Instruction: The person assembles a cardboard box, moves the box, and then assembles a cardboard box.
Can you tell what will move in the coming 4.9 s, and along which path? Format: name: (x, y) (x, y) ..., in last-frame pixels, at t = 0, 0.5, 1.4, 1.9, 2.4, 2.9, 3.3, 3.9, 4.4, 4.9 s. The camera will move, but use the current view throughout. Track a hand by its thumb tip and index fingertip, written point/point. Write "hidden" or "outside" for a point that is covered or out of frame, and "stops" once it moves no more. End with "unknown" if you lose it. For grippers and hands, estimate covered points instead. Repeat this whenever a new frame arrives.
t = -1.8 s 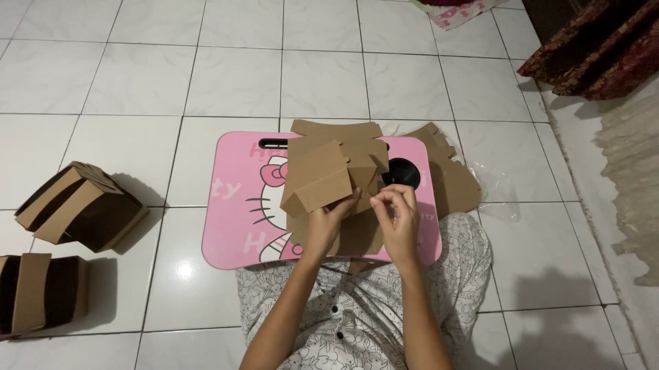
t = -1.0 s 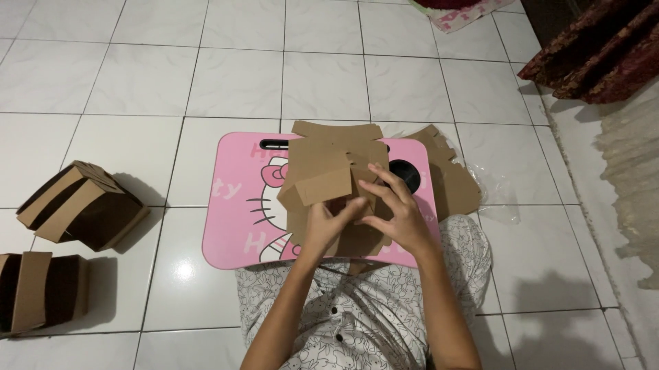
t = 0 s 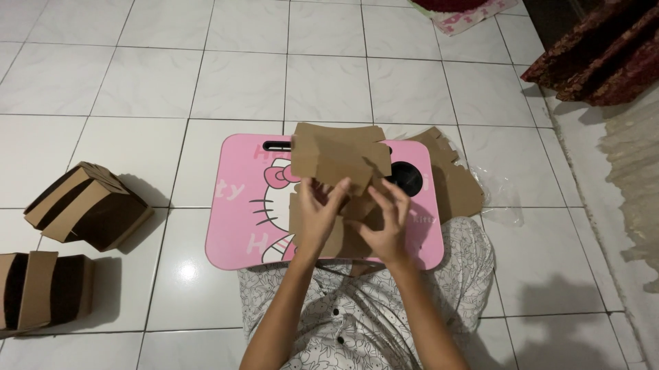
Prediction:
brown cardboard clamshell box: (340, 173) (349, 158) (365, 183) stops
left hand: (346, 186)/(325, 189) (352, 195)/(355, 195) (358, 214)/(353, 219) (359, 215)/(356, 222) (358, 219)/(357, 220) (360, 219)/(359, 221) (357, 219)/(357, 222) (354, 216)/(355, 220) (360, 219)/(356, 222) (363, 213)/(357, 219)
right hand: (351, 217)/(371, 189) (389, 194)/(401, 171) (370, 206)/(363, 202) (369, 212)/(365, 209) (366, 210)/(364, 209) (367, 215)/(365, 213) (366, 215)/(364, 214) (363, 212)/(359, 211) (364, 212)/(363, 210) (367, 208)/(363, 207)

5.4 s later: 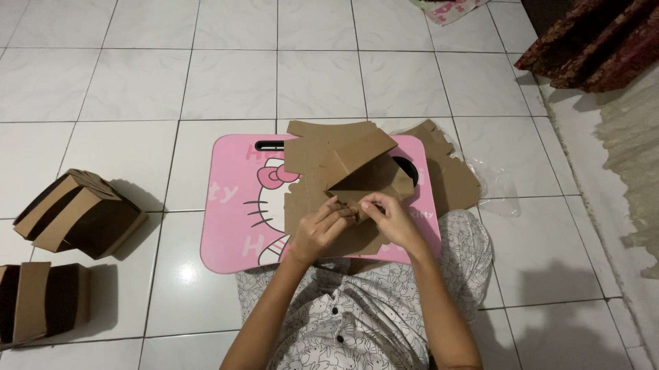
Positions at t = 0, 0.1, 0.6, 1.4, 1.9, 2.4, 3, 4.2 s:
left hand: (358, 214)/(349, 222) (357, 214)/(349, 222) (356, 211)/(349, 221) (352, 212)/(347, 222) (343, 221)/(343, 222) (343, 223)/(340, 226) (351, 237)/(355, 214) (351, 226)/(353, 220)

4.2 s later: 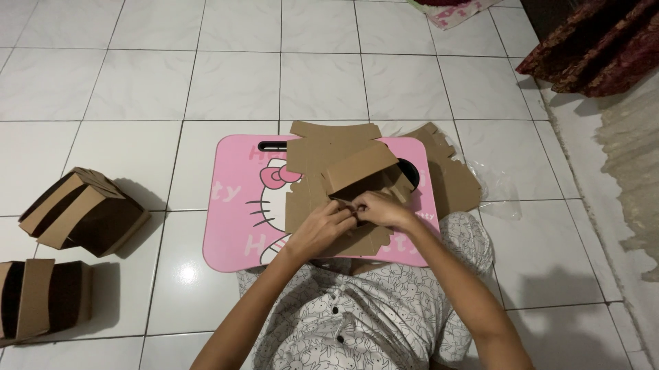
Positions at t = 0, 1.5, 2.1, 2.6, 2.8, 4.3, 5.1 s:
brown cardboard clamshell box: (366, 180) (343, 180) (342, 180) (338, 179) (336, 180) (338, 182) (332, 182)
left hand: (353, 229)/(355, 223) (359, 204)/(354, 191) (357, 209)/(356, 202) (352, 210)/(352, 205) (348, 210)/(351, 204) (347, 211)/(351, 205) (344, 210)/(344, 207)
right hand: (358, 217)/(357, 219) (373, 197)/(373, 200) (374, 202)/(369, 205) (366, 203)/(362, 204) (367, 207)/(363, 206) (361, 205)/(354, 206) (357, 209)/(352, 209)

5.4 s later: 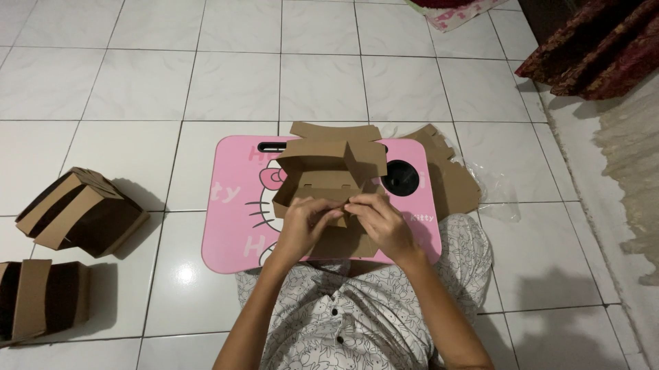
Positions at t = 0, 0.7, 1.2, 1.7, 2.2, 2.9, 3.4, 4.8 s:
brown cardboard clamshell box: (329, 183) (326, 187) (350, 211) (354, 206) (367, 204) (368, 205) (378, 215) (361, 191)
left hand: (341, 214)/(343, 209) (348, 224)/(341, 212) (324, 211)/(325, 208) (333, 192)/(311, 186) (340, 197)/(335, 186) (343, 189)/(342, 178) (361, 201)/(351, 161) (329, 175)/(335, 186)
right hand: (357, 209)/(348, 209) (354, 215)/(349, 219) (349, 199)/(355, 184) (344, 207)/(345, 204) (338, 191)/(340, 177) (351, 196)/(353, 191) (363, 242)/(356, 224) (396, 181)/(395, 179)

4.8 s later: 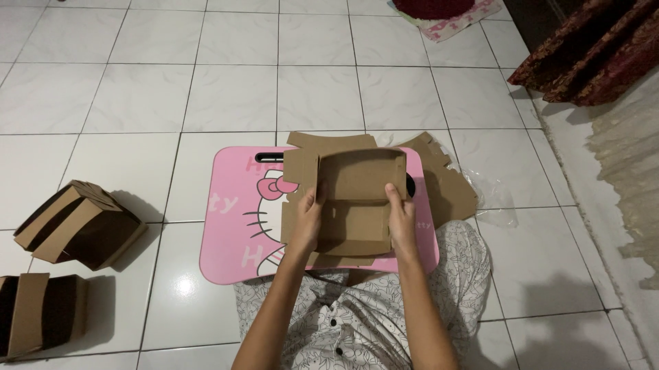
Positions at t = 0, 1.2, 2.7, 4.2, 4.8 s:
brown cardboard clamshell box: (356, 202) (319, 181) (220, 162) (177, 183) (177, 183)
left hand: (324, 187)/(331, 198) (292, 190)/(284, 188) (206, 177)/(208, 191) (333, 261)/(332, 230) (334, 268)/(335, 237)
right hand: (391, 192)/(391, 189) (371, 185)/(384, 159) (359, 210)/(359, 196) (349, 250)/(346, 225) (353, 268)/(351, 238)

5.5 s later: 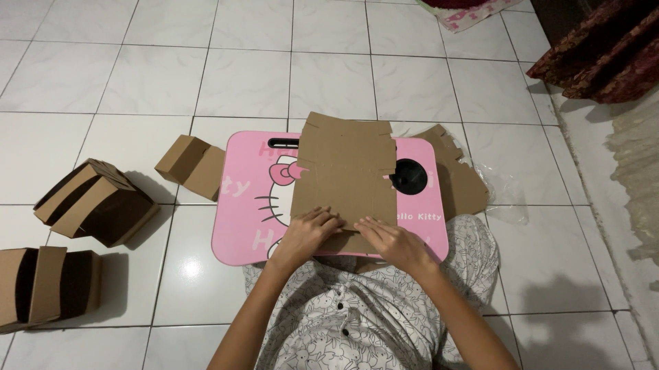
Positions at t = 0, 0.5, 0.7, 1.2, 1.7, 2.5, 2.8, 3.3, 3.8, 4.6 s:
flat die-cut cardboard box blank: (346, 180) (346, 179) (346, 178) (346, 182) (346, 177) (342, 173) (342, 173) (344, 174) (345, 173) (345, 165)
left hand: (344, 230)/(341, 224) (340, 218)/(340, 219) (343, 224)/(339, 221) (351, 239)/(346, 225) (348, 193)/(341, 185) (346, 218)/(342, 202) (341, 223)/(335, 211) (333, 223)/(305, 180) (319, 212)/(314, 194) (326, 173)/(300, 155)
right hand: (365, 239)/(358, 229) (367, 226)/(364, 221) (366, 237)/(362, 233) (370, 239)/(370, 225) (368, 194)/(363, 186) (348, 202)/(360, 184) (362, 207)/(375, 178) (371, 213)/(378, 205) (379, 219)/(381, 204) (370, 176)/(386, 152)

